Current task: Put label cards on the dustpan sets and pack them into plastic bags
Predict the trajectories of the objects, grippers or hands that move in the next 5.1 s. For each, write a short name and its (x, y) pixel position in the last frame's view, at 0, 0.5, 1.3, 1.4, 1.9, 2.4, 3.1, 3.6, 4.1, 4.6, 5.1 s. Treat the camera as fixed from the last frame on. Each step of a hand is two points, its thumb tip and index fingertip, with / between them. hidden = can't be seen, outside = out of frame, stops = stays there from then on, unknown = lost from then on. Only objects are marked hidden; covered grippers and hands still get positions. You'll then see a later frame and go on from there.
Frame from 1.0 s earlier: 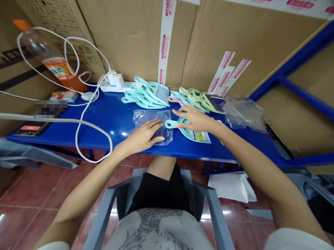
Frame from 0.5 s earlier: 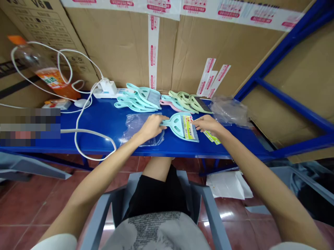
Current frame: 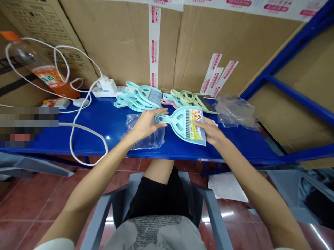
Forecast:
light blue dustpan set with label: (185, 124) (182, 127) (185, 126) (185, 125) (183, 130) (175, 124) (174, 120) (170, 118) (166, 117) (166, 121) (161, 118)
clear plastic bag: (144, 132) (141, 131) (144, 128) (145, 127) (150, 124) (151, 124) (153, 116) (153, 115) (150, 112) (152, 116) (148, 119)
left hand: (165, 124)/(166, 111) (152, 130)/(148, 133) (153, 126)/(151, 128) (154, 125)/(153, 127) (159, 126)/(159, 127) (166, 126)/(166, 128) (155, 118)/(133, 98) (161, 124)/(132, 104) (160, 124)/(146, 107) (163, 129)/(154, 116) (160, 127)/(150, 115)
right hand: (189, 122)/(191, 118) (183, 124)/(186, 120) (187, 126)/(190, 121) (187, 123)/(191, 118) (180, 126)/(182, 119) (176, 122)/(180, 117) (182, 120)/(185, 118) (177, 119)/(182, 115) (173, 121)/(177, 123) (176, 115)/(179, 116) (171, 124)/(174, 122)

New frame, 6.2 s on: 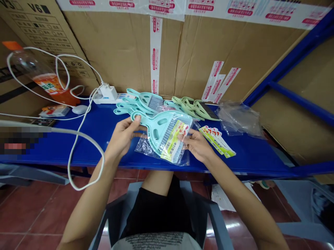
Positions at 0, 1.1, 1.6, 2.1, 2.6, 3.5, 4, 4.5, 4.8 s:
light blue dustpan set with label: (165, 133) (159, 134) (164, 143) (165, 140) (163, 142) (165, 142) (164, 140) stops
clear plastic bag: (165, 140) (166, 138) (167, 146) (168, 144) (164, 146) (166, 144) (165, 143) stops
left hand: (143, 119)/(143, 121) (139, 129)/(134, 131) (145, 135)/(145, 128) (184, 168)/(188, 163) (152, 166)/(158, 167) (147, 154)/(144, 156) (152, 157)/(160, 155) (157, 164)/(161, 152) (164, 165)/(166, 150)
right hand: (175, 140)/(178, 134) (179, 129)/(181, 132) (189, 141)/(188, 126) (194, 143)/(187, 146) (189, 160)/(178, 161) (186, 147)/(193, 150) (185, 143)/(184, 140) (173, 166)/(170, 148) (170, 167)/(166, 148)

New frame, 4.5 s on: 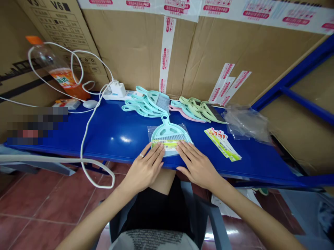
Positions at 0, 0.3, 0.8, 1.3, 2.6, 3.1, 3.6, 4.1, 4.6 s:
light blue dustpan set with label: (169, 138) (170, 138) (167, 139) (167, 140) (108, 120) (111, 117) (116, 116) (120, 113) (120, 113)
clear plastic bag: (170, 140) (170, 140) (168, 141) (168, 142) (107, 122) (110, 120) (115, 118) (117, 115) (117, 115)
left hand: (161, 162)/(167, 150) (169, 164)/(171, 149) (163, 165)/(163, 151) (163, 164)/(165, 146) (113, 123)/(109, 115) (123, 118)/(116, 110) (128, 111)/(119, 100) (144, 93)/(137, 88) (139, 91)/(133, 98)
right hand: (177, 166)/(175, 147) (174, 166)/(171, 147) (184, 160)/(181, 142) (188, 155)/(192, 134) (188, 154)/(186, 138) (188, 155)/(185, 140) (202, 131)/(197, 124) (196, 116)/(194, 105) (193, 117)/(196, 104)

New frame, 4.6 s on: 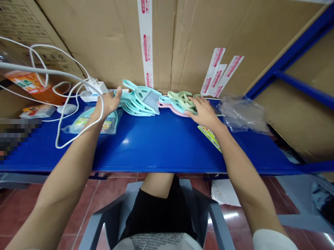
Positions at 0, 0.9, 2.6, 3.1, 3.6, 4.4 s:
light blue dustpan set with label: (95, 121) (95, 121) (95, 121) (95, 121) (101, 119) (109, 117)
clear plastic bag: (93, 123) (93, 123) (93, 123) (93, 123) (100, 122) (109, 121)
stack of light blue dustpan sets: (140, 100) (145, 100) hidden (159, 102) stops
stack of pink, blue and green dustpan sets: (182, 103) (182, 97) stops
left hand: (122, 88)/(118, 98) (128, 92)/(122, 99) unknown
right hand: (186, 112)/(188, 98) (179, 106)/(172, 99) (188, 100)/(188, 92) (186, 105)/(187, 95) stops

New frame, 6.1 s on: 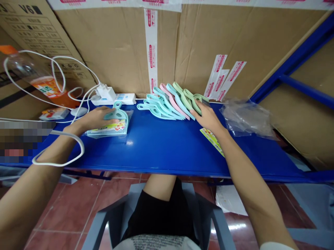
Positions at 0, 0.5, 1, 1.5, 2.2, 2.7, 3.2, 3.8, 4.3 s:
light blue dustpan set with label: (111, 122) (109, 127) (112, 118) (117, 113) (111, 113) stops
clear plastic bag: (110, 125) (110, 128) (112, 117) (117, 111) (110, 111) stops
green dustpan set: hidden hidden hidden (190, 98) (195, 101) (198, 100) (187, 98) (162, 137) (165, 137)
left hand: (117, 119)/(114, 109) (107, 123)/(105, 111) (110, 131)/(105, 124) (115, 121)/(110, 124) (150, 99)/(151, 98) (155, 107)/(159, 107) (153, 95)/(160, 96) (157, 130)/(161, 126) (159, 135)/(162, 127)
right hand: (190, 110)/(192, 99) (190, 110)/(192, 99) (190, 110)/(193, 100) (192, 111)/(193, 100) (194, 114)/(196, 108) (200, 106)/(201, 99) (190, 106)/(184, 97) (212, 103)/(210, 105) (215, 136)/(213, 129)

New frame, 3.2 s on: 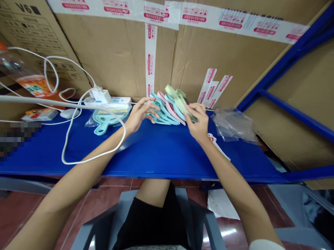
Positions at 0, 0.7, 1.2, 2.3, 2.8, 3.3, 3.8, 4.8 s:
stack of light blue dustpan sets: (162, 111) (155, 110) stops
green dustpan set: (182, 104) (158, 141) stops
yellow-green label card: hidden (207, 144) (206, 144) (168, 139) stops
left hand: (151, 100)/(157, 101) (153, 133)/(157, 130) (154, 138)/(158, 131) (153, 139)/(158, 132) (154, 138)/(158, 131) (154, 137)/(157, 131) (152, 137)/(156, 131) (155, 120)/(155, 122)
right hand: (185, 112)/(179, 103) (204, 110)/(203, 112) (207, 141)/(205, 134) (168, 137)/(171, 124) (173, 129)/(176, 125) (164, 148)/(157, 137) (191, 113)/(187, 110) (220, 123)/(221, 115)

